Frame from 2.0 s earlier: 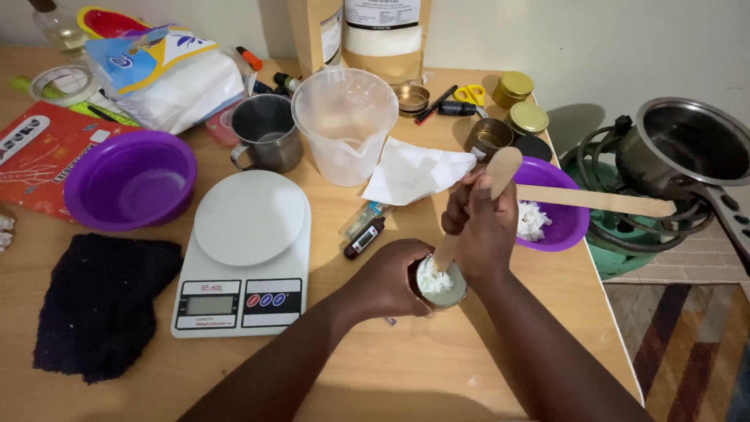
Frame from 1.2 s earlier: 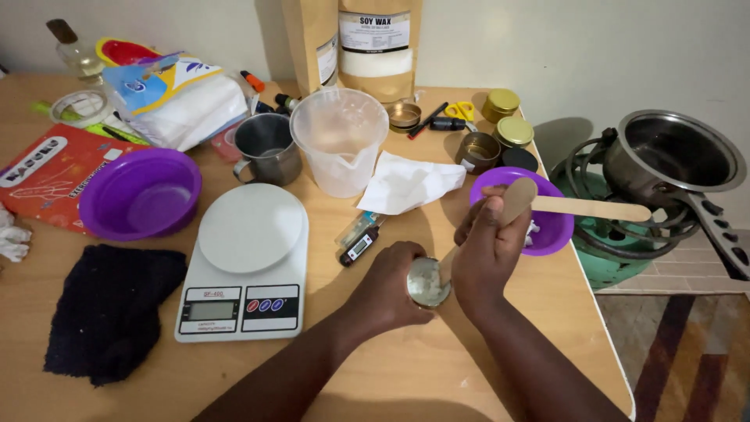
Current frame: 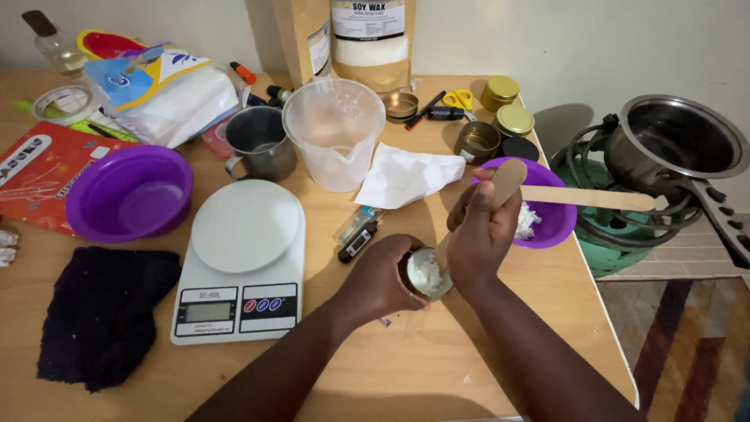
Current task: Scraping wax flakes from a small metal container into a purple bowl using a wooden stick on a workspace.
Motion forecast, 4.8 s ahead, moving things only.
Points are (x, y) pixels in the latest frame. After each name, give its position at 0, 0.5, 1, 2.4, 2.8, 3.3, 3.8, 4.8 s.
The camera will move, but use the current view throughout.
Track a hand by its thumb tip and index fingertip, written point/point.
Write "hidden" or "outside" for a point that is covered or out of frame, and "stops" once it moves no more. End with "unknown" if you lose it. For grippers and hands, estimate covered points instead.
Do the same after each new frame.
small round metal tin of wax: (427, 273) (430, 281) (433, 287) (430, 283) (432, 294) (434, 286) (429, 277) (425, 289)
wide wooden stick: (478, 217) (469, 213) (475, 221) (478, 223) (464, 218) (477, 228) (493, 235) (479, 228)
left hand: (429, 309)/(424, 253) (425, 319)/(431, 264) (427, 339)/(429, 246) (431, 318)/(433, 261) (425, 332)/(432, 281) (446, 327)/(429, 258) (441, 313)/(419, 257) (428, 326)/(435, 265)
right hand: (494, 185)/(477, 173) (479, 177)/(463, 172) (489, 187)/(474, 183) (495, 191)/(486, 177) (469, 188)/(462, 180) (486, 201)/(477, 191) (504, 210)/(500, 191) (489, 206)/(481, 186)

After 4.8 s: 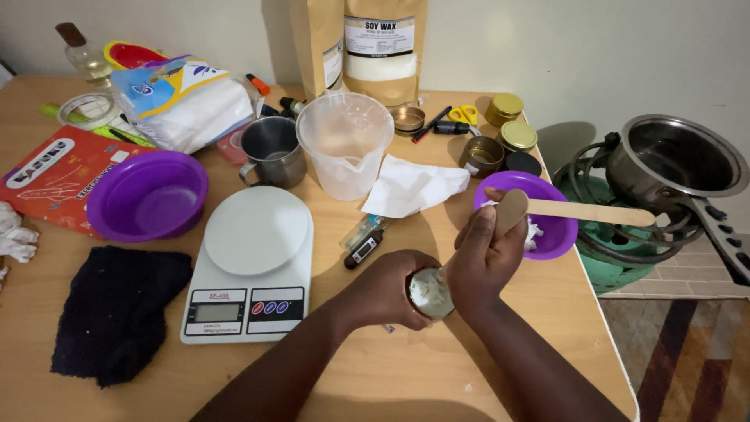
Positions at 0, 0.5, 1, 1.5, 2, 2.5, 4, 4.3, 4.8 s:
small round metal tin of wax: (430, 293) (431, 295) (434, 288) (437, 284) (435, 286) (436, 290) (436, 289) (437, 296) (425, 266)
wide wooden stick: (484, 234) (474, 233) (500, 236) (512, 231) (497, 229) (478, 227) (502, 230) (484, 231) (469, 216)
left hand: (432, 329)/(441, 270) (427, 333)/(440, 267) (441, 326)/(433, 268) (447, 317)/(432, 267) (443, 319)/(436, 267) (439, 322)/(442, 268) (441, 319)/(438, 270) (431, 337)/(437, 281) (437, 298)/(423, 240)
right hand: (495, 213)/(487, 194) (482, 201)/(475, 183) (513, 211)/(511, 188) (510, 213)/(509, 189) (499, 213)/(495, 191) (487, 202)/(480, 182) (507, 209)/(499, 205) (502, 201)/(489, 196) (480, 189)/(475, 179)

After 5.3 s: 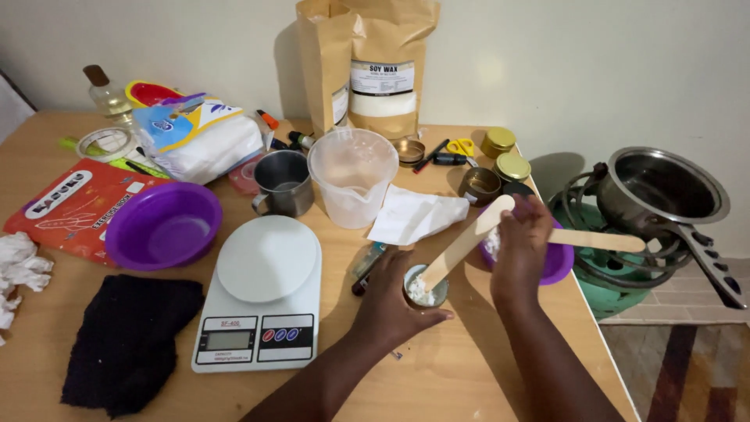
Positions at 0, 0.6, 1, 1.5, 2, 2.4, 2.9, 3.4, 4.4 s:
small dark bottle with green label: (450, 158) (438, 156) (444, 152) (439, 215) (414, 256) (403, 252) (402, 257) stops
left hand: (450, 316)/(415, 250) (429, 283)/(429, 271) (428, 282)/(427, 273) (421, 269)/(398, 225) (404, 258)/(408, 237) (400, 260)/(398, 232) (392, 248)/(408, 243) stops
right hand: (509, 215)/(530, 199) (439, 162)/(439, 150) (447, 156)/(443, 155) (453, 207)/(433, 210) (433, 242)/(407, 265) (419, 269)/(404, 268) (398, 290)/(394, 282) (396, 292)/(402, 284) (397, 294)/(401, 283)

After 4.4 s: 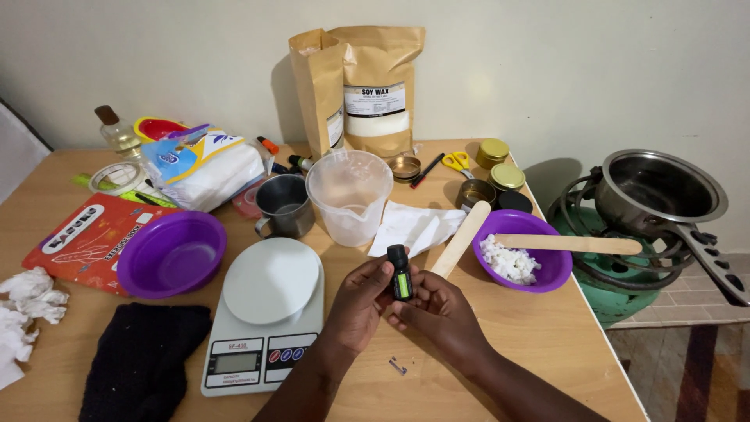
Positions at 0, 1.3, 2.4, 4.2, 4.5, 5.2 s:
small dark bottle with green label: (400, 273) (393, 295) (343, 292) (338, 280) stops
small dropper bottle with orange label: (268, 145) (268, 145) (268, 145) hidden (265, 135) (260, 93)
small dropper bottle with blue label: hidden hidden hidden hidden (267, 148) (254, 112)
left hand: (389, 266)/(406, 254) (391, 287)/(407, 277) (347, 304)/(356, 296) (274, 171)/(281, 163) (259, 152)/(265, 140) (260, 133)/(245, 117)
right hand: (393, 308)/(396, 297) (402, 312)/(390, 315) (432, 283)/(423, 273) unknown

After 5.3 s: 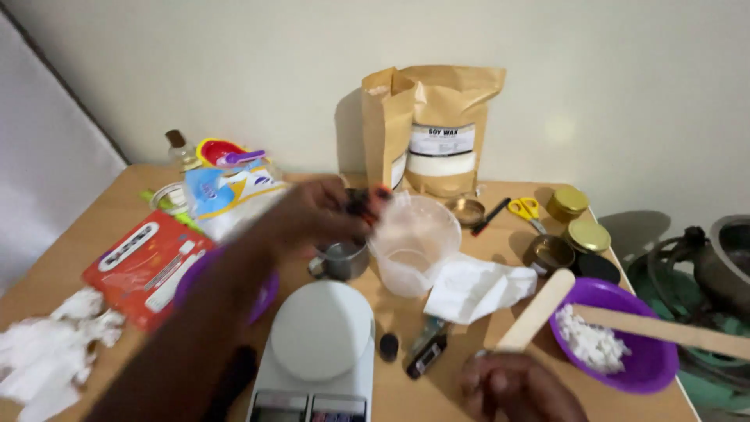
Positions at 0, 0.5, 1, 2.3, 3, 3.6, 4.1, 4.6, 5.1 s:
small dropper bottle with orange label: (377, 199) (513, 365) (512, 363) (514, 395) (536, 396) (533, 399) (533, 393) (539, 382) (526, 376)
small dropper bottle with blue label: (357, 205) (489, 354) (448, 346) (470, 380) (485, 389) (488, 384) (486, 382) (485, 380) (482, 374)
left hand: (361, 231)/(340, 209) (500, 381)/(477, 354) (459, 337)/(438, 299) (474, 418)/(505, 352) outside/(490, 340) outside/(495, 341) outside/(494, 341) (496, 418)/(498, 342) (499, 420)/(490, 337)
right hand: (492, 377)/(471, 380) (522, 386)/(518, 351) (524, 383)/(514, 340) outside/(519, 353) (504, 420)/(547, 345) (503, 421)/(542, 350) (502, 415)/(540, 348) (511, 404)/(554, 340) (505, 402)/(536, 334)

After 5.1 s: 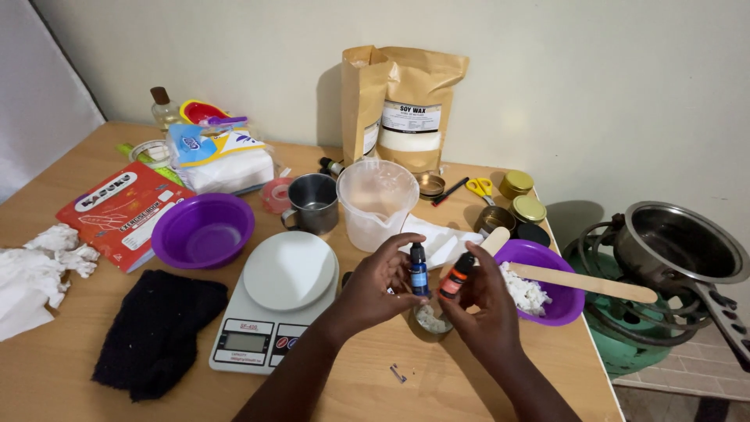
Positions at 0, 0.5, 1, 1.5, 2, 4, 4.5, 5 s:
small dropper bottle with orange label: (456, 277) (432, 280) (367, 245) (365, 252) (369, 268) hidden hidden hidden
small dropper bottle with blue label: (418, 271) (419, 283) (344, 245) (353, 255) (345, 248) (426, 240) (449, 212) (463, 194)
left hand: (430, 304)/(426, 242) (437, 296)/(444, 276) (371, 262)/(374, 241) (367, 260)/(368, 256) (370, 246)/(359, 246) (445, 192)/(434, 237) (488, 175)/(466, 188) (485, 203)/(462, 198)
right hand: (438, 298)/(466, 243) (423, 310)/(434, 255) (426, 307)/(442, 262) (427, 306)/(429, 274) (429, 302)/(428, 281) (358, 393)/(364, 408) unknown

